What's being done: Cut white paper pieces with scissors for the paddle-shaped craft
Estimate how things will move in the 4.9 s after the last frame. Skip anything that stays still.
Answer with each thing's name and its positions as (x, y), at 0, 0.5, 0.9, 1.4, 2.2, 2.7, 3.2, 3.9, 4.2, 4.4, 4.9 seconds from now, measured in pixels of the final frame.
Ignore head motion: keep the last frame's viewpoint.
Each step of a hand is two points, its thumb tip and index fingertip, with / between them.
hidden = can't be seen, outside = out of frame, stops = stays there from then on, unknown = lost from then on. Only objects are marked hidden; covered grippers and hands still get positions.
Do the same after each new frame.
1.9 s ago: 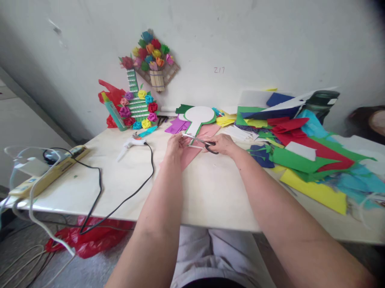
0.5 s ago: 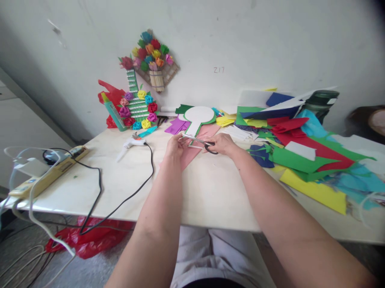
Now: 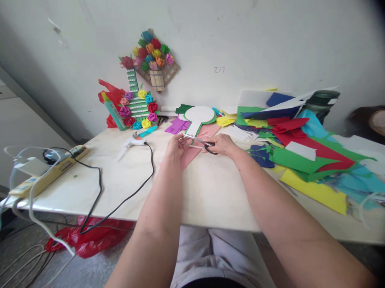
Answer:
black-handled scissors: (204, 143) (204, 143) (204, 143) (204, 143) (203, 143) (202, 142) (209, 136) (212, 145) hidden hidden hidden
small white paper piece: (187, 136) (187, 136) (189, 136) (189, 135) (191, 135) (191, 135) (192, 136) (195, 136) (197, 135) (196, 136) (196, 139)
left hand: (184, 135)/(184, 133) (183, 135)/(184, 132) (185, 135)/(186, 134) (185, 134)/(186, 133) (188, 136)/(188, 134) (187, 135)/(187, 133) (187, 133)/(188, 133) (191, 130)/(190, 134) (193, 130)/(193, 133) (189, 127)/(196, 131) (194, 132)/(195, 136)
right hand: (206, 149)/(202, 142) (206, 148)/(202, 141) (206, 148)/(202, 140) (207, 147)/(202, 140) (206, 147)/(201, 139) (205, 146)/(200, 141) (210, 141)/(211, 138) (210, 135)/(211, 139) (198, 137)/(196, 141) (196, 140)/(197, 142) (196, 141)/(196, 140)

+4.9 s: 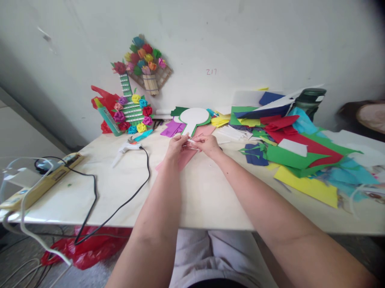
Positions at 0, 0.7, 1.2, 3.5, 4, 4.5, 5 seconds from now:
small white paper piece: (191, 141) (182, 139) (185, 139) (192, 141) (184, 140) (181, 142) (170, 139)
thin white paper strip: (191, 149) (191, 149) (188, 144) (192, 143) (186, 141) (187, 146) (187, 146)
left hand: (188, 135)/(190, 138) (183, 134)/(183, 137) (182, 135)/(183, 138) (191, 138)/(191, 141) (182, 135)/(181, 139) (183, 142)/(181, 145) (175, 138)/(175, 139)
right hand: (192, 143)/(191, 142) (196, 145)/(196, 145) (197, 145)/(193, 145) (196, 142)/(197, 143) (206, 133)/(205, 137) (220, 137)/(219, 137) (207, 141)/(208, 141)

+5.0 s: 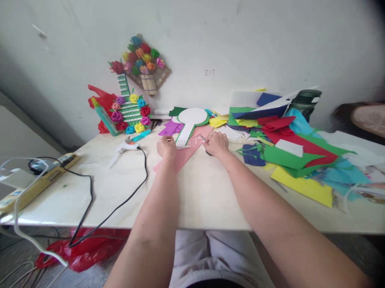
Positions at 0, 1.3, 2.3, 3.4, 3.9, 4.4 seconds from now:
black-handled scissors: (208, 146) hidden hidden (208, 140) (202, 139) (200, 140)
small white paper piece: (168, 139) (193, 143) (191, 138) (186, 139) stops
left hand: (173, 138)/(173, 139) (193, 137)/(191, 144) (188, 133)/(186, 139) (185, 134)/(183, 137) (182, 132)/(184, 136) (183, 133)/(182, 133)
right hand: (205, 142)/(206, 141) (195, 145)/(195, 149) (194, 139)/(195, 144) (212, 146)/(211, 143) (200, 144)/(199, 140) unknown

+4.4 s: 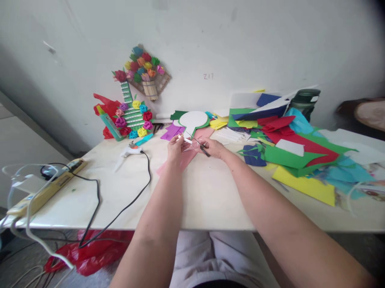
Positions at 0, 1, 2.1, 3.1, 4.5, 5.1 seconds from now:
left hand: (184, 136)/(184, 136) (179, 136)/(182, 136) (178, 134)/(182, 136) stops

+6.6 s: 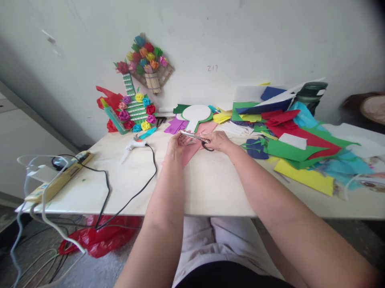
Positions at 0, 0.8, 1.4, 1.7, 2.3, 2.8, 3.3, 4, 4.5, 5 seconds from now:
black-handled scissors: (200, 140) (200, 140) (200, 140) (200, 140) (200, 140) (200, 140) (199, 140) (205, 130) stops
small white paper piece: (186, 134) (188, 133) (188, 134) (188, 134) (190, 134) (190, 134) (192, 135) (194, 135) stops
left hand: (182, 132)/(184, 131) (183, 133)/(186, 131) (184, 132)/(187, 131) (184, 133)/(187, 131) (187, 133)/(189, 131) (186, 133)/(189, 131) (187, 133)/(190, 132) (189, 130)/(191, 130) (192, 128)/(195, 130) (194, 132)/(193, 133)
right hand: (204, 145)/(201, 140) (204, 144)/(201, 139) (204, 145)/(200, 138) (203, 144)/(200, 139) (201, 146)/(200, 138) (203, 145)/(200, 140) (200, 143)/(198, 139) (199, 135)/(200, 132) (198, 136)/(199, 130) (199, 133)/(202, 129)

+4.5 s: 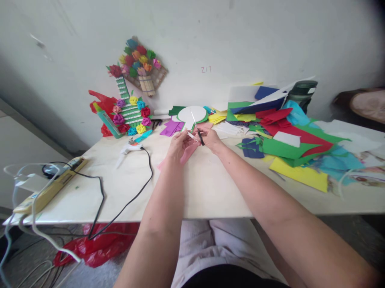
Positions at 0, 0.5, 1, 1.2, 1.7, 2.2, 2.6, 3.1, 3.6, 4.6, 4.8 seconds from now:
black-handled scissors: (199, 132) (200, 131) (197, 132) (195, 133) (196, 137) (197, 143) (195, 144) stops
small white paper piece: (191, 135) (193, 137) (190, 134) (190, 135) (182, 134) stops
left hand: (187, 130)/(190, 131) (189, 133)/(188, 135) (188, 131)/(188, 133) (189, 132)/(189, 133) (179, 130)/(180, 130) (178, 131)/(179, 131) (178, 131)/(179, 133) (177, 131)/(179, 132) (177, 131)/(179, 130) (177, 133)/(179, 131) (177, 135)/(178, 131)
right hand: (193, 137)/(194, 132) (194, 135)/(197, 131) (193, 138)/(193, 131) (192, 140)/(191, 133) (192, 141)/(192, 138) (195, 147)/(195, 145) (195, 150)/(196, 145) (196, 148)/(195, 143) (196, 148)/(195, 142) (196, 148)/(196, 144) (194, 148)/(197, 145)

